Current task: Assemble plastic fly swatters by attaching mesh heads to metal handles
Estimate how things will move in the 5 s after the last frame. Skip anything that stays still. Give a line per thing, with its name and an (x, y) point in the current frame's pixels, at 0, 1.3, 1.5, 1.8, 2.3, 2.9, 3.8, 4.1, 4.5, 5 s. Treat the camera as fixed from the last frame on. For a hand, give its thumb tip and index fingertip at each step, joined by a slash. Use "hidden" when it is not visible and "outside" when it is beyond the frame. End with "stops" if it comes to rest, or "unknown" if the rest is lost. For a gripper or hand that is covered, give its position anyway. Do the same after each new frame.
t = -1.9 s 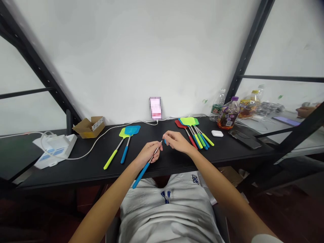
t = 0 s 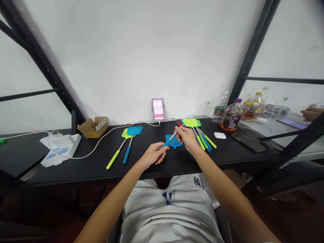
blue mesh swatter head: (174, 142) (174, 142) (174, 142) (174, 142) (174, 142) (173, 140) (189, 116) (191, 116) (192, 117) (188, 119)
metal handle with blue grip: (170, 140) (167, 136) (169, 139) (170, 140) (165, 142) (158, 139) (163, 142) stops
left hand: (169, 147)/(169, 150) (158, 145)/(161, 143) (160, 145)/(163, 143) (163, 147)/(167, 145) (166, 146)/(166, 151) (160, 142)/(160, 147) (164, 144)/(164, 148) stops
right hand: (175, 127)/(176, 133) (186, 122)/(183, 127) (185, 122)/(182, 128) (185, 121)/(182, 127) (173, 131)/(170, 135) (172, 139)/(181, 136) (184, 122)/(182, 126) (184, 123)/(184, 129) (180, 124)/(180, 128) (177, 125)/(175, 130)

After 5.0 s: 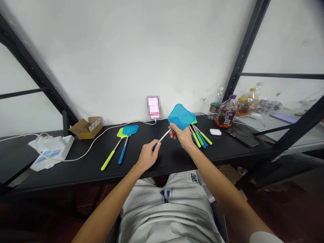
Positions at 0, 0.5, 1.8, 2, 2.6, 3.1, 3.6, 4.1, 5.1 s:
blue mesh swatter head: (181, 117) (178, 112) (188, 102) (191, 113) (188, 119) stops
metal handle with blue grip: (159, 142) (159, 139) (196, 130) (200, 131) (198, 133) stops
blue mesh swatter head: (130, 130) (130, 130) (130, 130) (130, 130) (130, 130) (131, 130) (140, 109) (183, 120) (174, 122)
metal handle rod: (127, 141) (127, 141) (127, 141) (127, 141) (127, 141) (127, 142) (132, 127) (160, 138) (156, 145)
blue handle grip: (122, 155) (122, 155) (122, 155) (122, 155) (122, 157) (123, 159) (127, 138) (148, 146) (133, 150)
left hand: (160, 144)/(162, 147) (160, 143)/(162, 144) (162, 143)/(162, 144) (162, 144)/(162, 146) (136, 136)/(133, 137) (128, 147)/(124, 149) (130, 137)/(126, 140) (154, 144)/(153, 148) (160, 148)/(158, 150)
right hand: (172, 123)/(170, 128) (162, 131)/(162, 133) (190, 121)/(194, 127) (194, 126)/(198, 130) (196, 126)/(197, 129) (189, 121)/(191, 126) (165, 136)/(167, 142) (163, 127)/(161, 135) (157, 134)/(160, 140)

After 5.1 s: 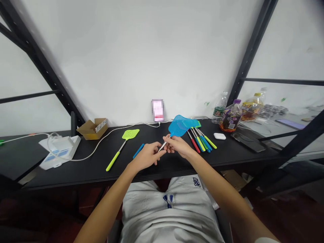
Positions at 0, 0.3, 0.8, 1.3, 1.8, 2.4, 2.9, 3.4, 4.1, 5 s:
blue mesh swatter head: (180, 126) (176, 128) (170, 134) (163, 131) (163, 131) (169, 131) (172, 132) (172, 131) (173, 140) (173, 148)
metal handle rod: (162, 147) (160, 146) (152, 163) (152, 162) (152, 163) (152, 164) (153, 164) (149, 164) (153, 159) (154, 162)
left hand: (165, 150)/(164, 152) (163, 149)/(159, 155) (165, 147)/(165, 152) (162, 143)/(160, 150) (161, 143)/(160, 150) (165, 145)/(162, 152) (166, 145)/(163, 152) (163, 145)/(162, 153) (161, 142)/(165, 148) (165, 146)/(165, 151)
right hand: (163, 137)/(165, 143) (176, 126)/(176, 133) (168, 136)/(169, 140) (167, 136)/(171, 138) (167, 138)/(170, 142) (162, 143)/(166, 149) (169, 135)/(168, 136) (174, 130)/(173, 129) (173, 136)/(176, 132) (164, 144)/(164, 144)

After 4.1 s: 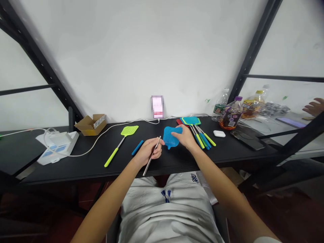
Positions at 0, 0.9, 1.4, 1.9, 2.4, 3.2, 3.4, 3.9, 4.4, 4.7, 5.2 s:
blue mesh swatter head: (172, 136) (172, 144) (172, 144) (172, 144) (172, 144) (172, 144) (172, 144) (170, 144) (173, 139) (182, 127) (182, 128)
metal handle rod: (152, 156) (152, 158) (175, 131) (172, 128) (172, 133) (163, 135) (163, 135) (157, 129) (159, 135) (160, 134) (162, 136)
blue handle grip: (137, 148) (137, 148) (137, 148) (143, 144) (152, 144) (151, 141) (150, 142) (147, 139) (149, 143) stops
left hand: (160, 138)/(163, 145) (164, 142)/(164, 148) (160, 141)/(162, 143) (145, 145)/(143, 146) (153, 144)/(154, 145) (154, 141)/(157, 140) (154, 142)/(157, 141) (152, 138)/(153, 139) (154, 141)/(153, 145) (154, 141)/(154, 145) (155, 143)/(154, 148)
right hand: (172, 133)/(176, 129) (163, 140)/(163, 141) (189, 118)/(189, 123) (185, 120)/(185, 124) (183, 120)/(183, 125) (172, 126)/(174, 129) (170, 128)/(173, 131) (166, 141)/(175, 136) (169, 138)/(178, 135) (181, 123)/(186, 125) (180, 123)/(186, 127)

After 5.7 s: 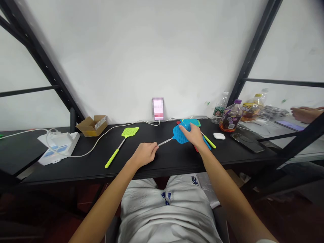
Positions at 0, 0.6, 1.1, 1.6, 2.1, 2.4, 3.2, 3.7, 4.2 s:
blue mesh swatter head: (183, 132) (181, 121) (190, 115) (192, 113) (196, 112) (197, 114) (198, 123) stops
metal handle rod: (165, 142) (162, 136) (170, 134) (172, 133) (200, 129) (206, 127) (205, 133) stops
blue handle grip: (151, 145) (152, 145) (158, 144) (161, 142) (205, 143) (215, 142) (207, 143) stops
lime green mesh swatter head: (130, 132) (130, 132) (130, 132) (130, 132) (130, 132) (130, 132) (138, 120) (172, 131) (169, 139)
metal handle rod: (122, 143) (122, 143) (122, 143) (122, 143) (122, 143) (122, 143) (132, 134) (154, 140) (154, 144)
lime green handle grip: (112, 158) (112, 158) (112, 158) (112, 158) (112, 158) (114, 159) (120, 161) (130, 154) (128, 156)
left hand: (158, 148)/(154, 152) (157, 143)/(156, 147) (162, 146)/(161, 151) (161, 145)/(161, 150) (139, 136)/(138, 135) (129, 143)/(119, 144) (131, 139)/(129, 140) (155, 142)/(155, 144) (157, 145)/(157, 147)
right hand: (180, 126)/(186, 131) (181, 125)/(181, 127) (170, 129)/(169, 134) (173, 127)/(172, 133) (197, 120)/(199, 129) (203, 130)/(204, 131) (204, 122)/(204, 125) (176, 128)/(177, 130) (175, 139)/(176, 140)

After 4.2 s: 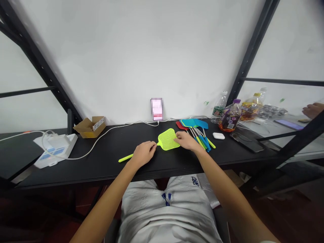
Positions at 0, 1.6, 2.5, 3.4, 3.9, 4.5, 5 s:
metal handle rod: (153, 146) (159, 146) hidden (159, 145) (167, 130) (164, 136) (164, 139)
lime green handle grip: (127, 158) (136, 152) (147, 140) (146, 143) (147, 143) (148, 143) (152, 145)
left hand: (156, 146)/(157, 148) (159, 148)/(163, 146) (149, 141)/(149, 142) (148, 145)/(145, 145) (146, 144)/(148, 144) (148, 144)/(151, 145) (156, 144)/(159, 142)
right hand: (174, 140)/(176, 140) (163, 145)/(165, 150) unknown

